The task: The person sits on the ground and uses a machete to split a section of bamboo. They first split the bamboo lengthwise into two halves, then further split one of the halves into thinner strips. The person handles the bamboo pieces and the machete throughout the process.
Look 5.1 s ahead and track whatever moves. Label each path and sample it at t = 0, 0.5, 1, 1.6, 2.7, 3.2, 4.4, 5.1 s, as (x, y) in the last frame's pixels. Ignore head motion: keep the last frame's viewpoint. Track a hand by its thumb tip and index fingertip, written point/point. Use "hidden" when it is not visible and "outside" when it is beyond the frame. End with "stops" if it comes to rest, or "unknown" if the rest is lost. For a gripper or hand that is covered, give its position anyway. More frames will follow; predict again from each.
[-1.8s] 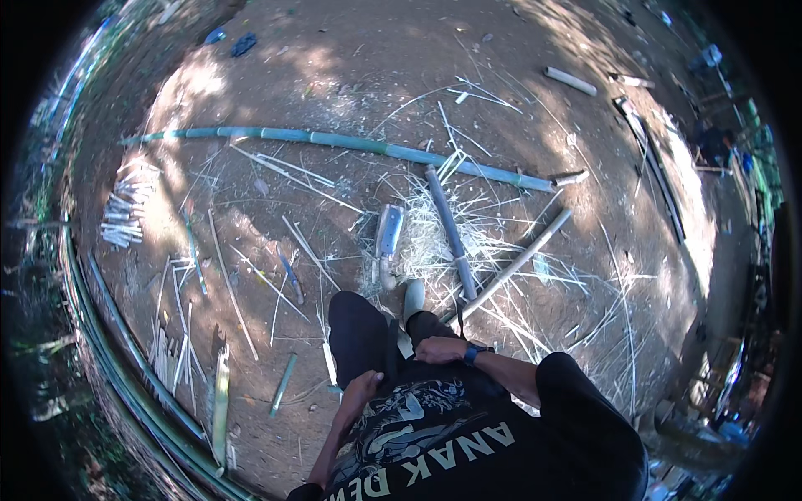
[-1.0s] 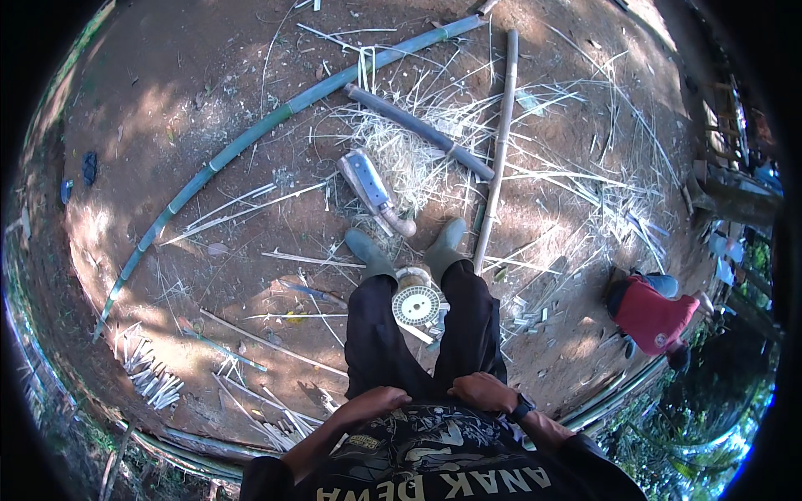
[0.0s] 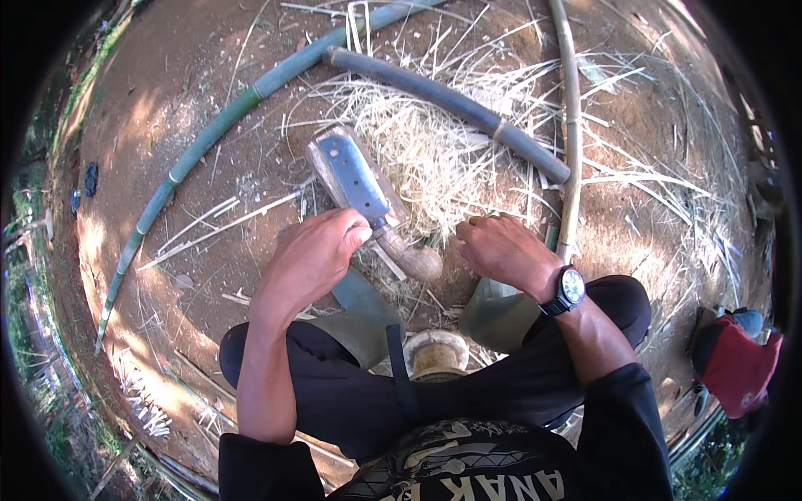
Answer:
short grey-brown bamboo section: (457, 104) (457, 104) (457, 104) (457, 104) (401, 133) (229, 229) (134, 286) (156, 217)
machete with perforated blade and wooden handle: (366, 200) (366, 200) (366, 200) (366, 200) (366, 200) (366, 200) (367, 183) (235, 226)
left hand: (360, 231)/(356, 231) (358, 221)/(353, 217) (288, 204)/(299, 187) (279, 270)/(288, 252) (313, 252)/(300, 218) (313, 305)/(202, 315) (74, 353)/(57, 345) (160, 274)/(125, 243)
right hand: (463, 246)/(473, 239) (469, 203)/(472, 198) (416, 243)/(426, 231) (504, 146)/(506, 142) (402, 163)/(410, 152) (219, 236)/(223, 244) (383, 231)/(392, 204) (331, 331)/(338, 296)

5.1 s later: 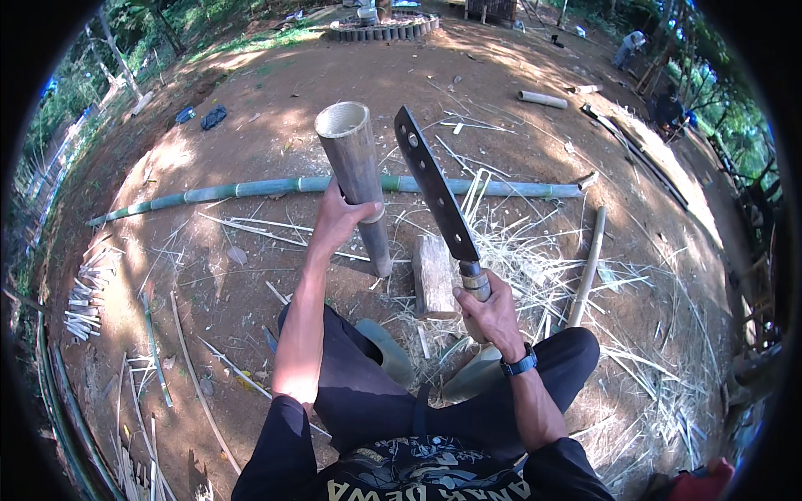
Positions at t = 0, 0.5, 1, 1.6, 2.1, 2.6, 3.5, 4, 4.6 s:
short grey-brown bamboo section: (361, 185) (354, 188) (375, 197) (377, 201) (382, 201) (385, 200) (382, 209) (372, 232) (381, 223)
machete with perforated blade and wooden handle: (450, 219) (456, 192) (426, 139) (405, 148) (409, 146) (410, 156) (403, 176) (391, 211) (408, 193)
left hand: (379, 205)/(359, 173) (380, 207)/(345, 183) (390, 222)/(370, 192) (391, 226)/(373, 193) (397, 229)/(372, 192) (400, 229)/(375, 191) (400, 242)/(379, 208) (402, 261)/(382, 224) (402, 247)/(377, 216)
right hand: (456, 291)/(463, 282) (451, 291)/(454, 271) (431, 259)/(447, 216) (438, 250)/(452, 171) (452, 242)/(455, 170) (452, 247)/(457, 172) (429, 280)/(452, 216) (409, 320)/(438, 260) (433, 302)/(453, 252)

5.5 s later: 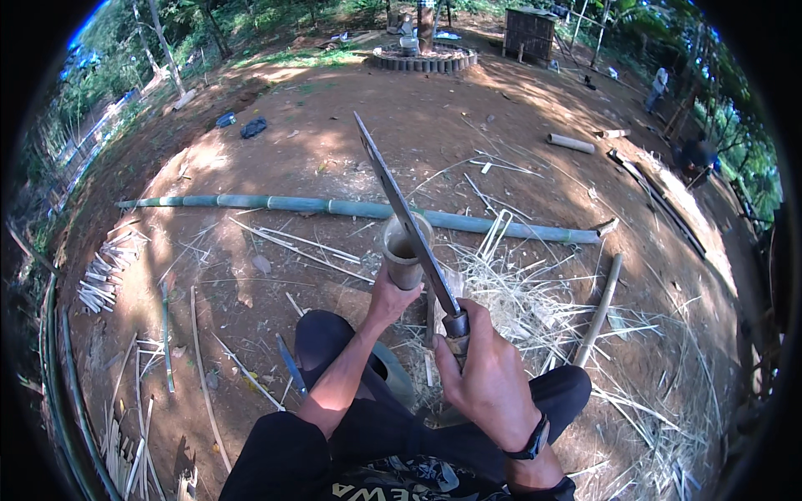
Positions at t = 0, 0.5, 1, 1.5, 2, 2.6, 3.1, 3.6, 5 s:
short grey-brown bamboo section: (405, 267) (412, 271) (416, 274) (391, 278) (417, 263) (418, 249) (424, 244) (423, 233) (441, 191)
machete with perforated blade and wooden handle: (422, 250) (433, 259) (438, 259) (412, 279) (460, 255) (457, 235) (462, 220) (464, 197) (518, 150)
left hand: (421, 290)/(404, 261) (425, 291)/(408, 263) (430, 292)/(414, 266) (420, 298)/(412, 289) (435, 286)/(416, 256) (432, 276)/(410, 252) (434, 274)/(410, 248) (435, 261)/(410, 236) (439, 248)/(406, 213)
right hand: (438, 344)/(463, 305) (451, 352)/(476, 314) (456, 355)/(480, 317) (440, 379)/(465, 337) (480, 362)/(509, 318) (477, 309)/(503, 294) (483, 284)/(504, 274) (490, 258)/(509, 255) (539, 233)/(553, 127)

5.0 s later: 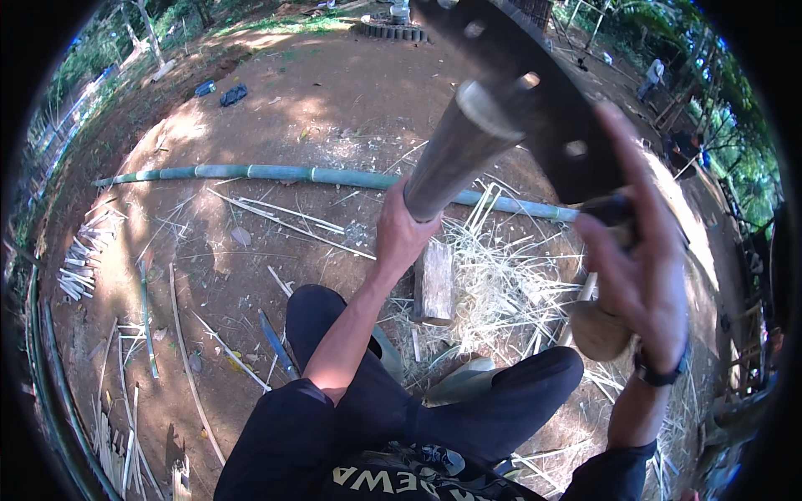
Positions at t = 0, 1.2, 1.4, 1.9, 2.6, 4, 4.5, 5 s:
short grey-brown bamboo section: (445, 163) (430, 201) (431, 210) (441, 191) (431, 198) hidden (426, 200) (416, 213)
machete with perforated blade and wooden handle: (558, 132) (485, 163) (483, 175) (520, 163) (480, 162) hidden (463, 179) (448, 207)
left hand: (440, 223)/(406, 184) (428, 262)/(404, 226) (434, 252)/(413, 227) (429, 239)/(407, 212) (411, 262)/(387, 227) (554, 3)/outside (414, 264)/(389, 235) (418, 267)/(402, 245)
right hand: (570, 222)/(597, 114) (506, 227)/(507, 143) (502, 244)/(507, 158) (534, 250)/(562, 146) (502, 211)/(500, 137) (760, 272)/(760, 241) (476, 246)/(495, 221) (450, 285)/(464, 255)

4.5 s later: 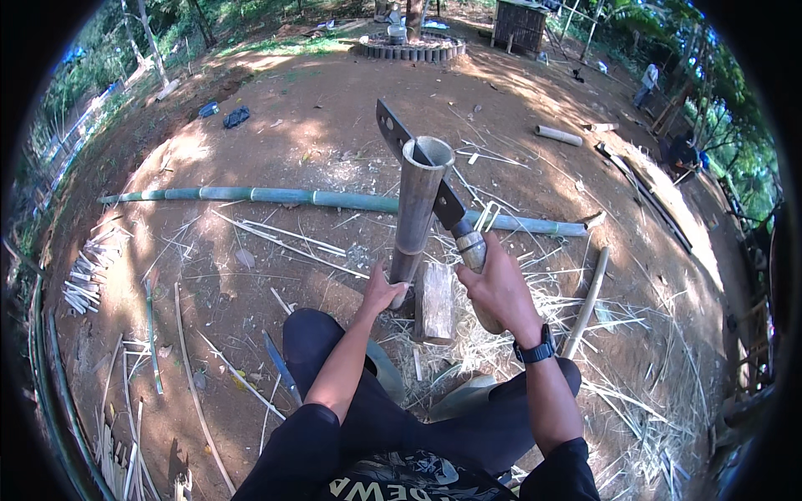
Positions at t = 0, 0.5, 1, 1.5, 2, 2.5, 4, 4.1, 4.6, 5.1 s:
short grey-brown bamboo section: (414, 223) (406, 236) (365, 241) (411, 255) (402, 248) (402, 247) stops
machete with perforated blade and wooden handle: (445, 203) (432, 231) (370, 253) (448, 252) (440, 249) (442, 252) (437, 242) stops
left hand: (406, 286)/(381, 258) (410, 289)/(394, 267) (398, 304)/(390, 287) (418, 300)/(409, 280) (413, 295)/(400, 275) (411, 294)/(398, 272) stops
right hand: (460, 267)/(479, 242) (436, 307)/(449, 277) (365, 337)/(382, 293) (450, 341)/(462, 300) (440, 334)/(458, 292) (444, 349)/(460, 318) (441, 323)/(462, 290) (448, 319)/(466, 290) stops

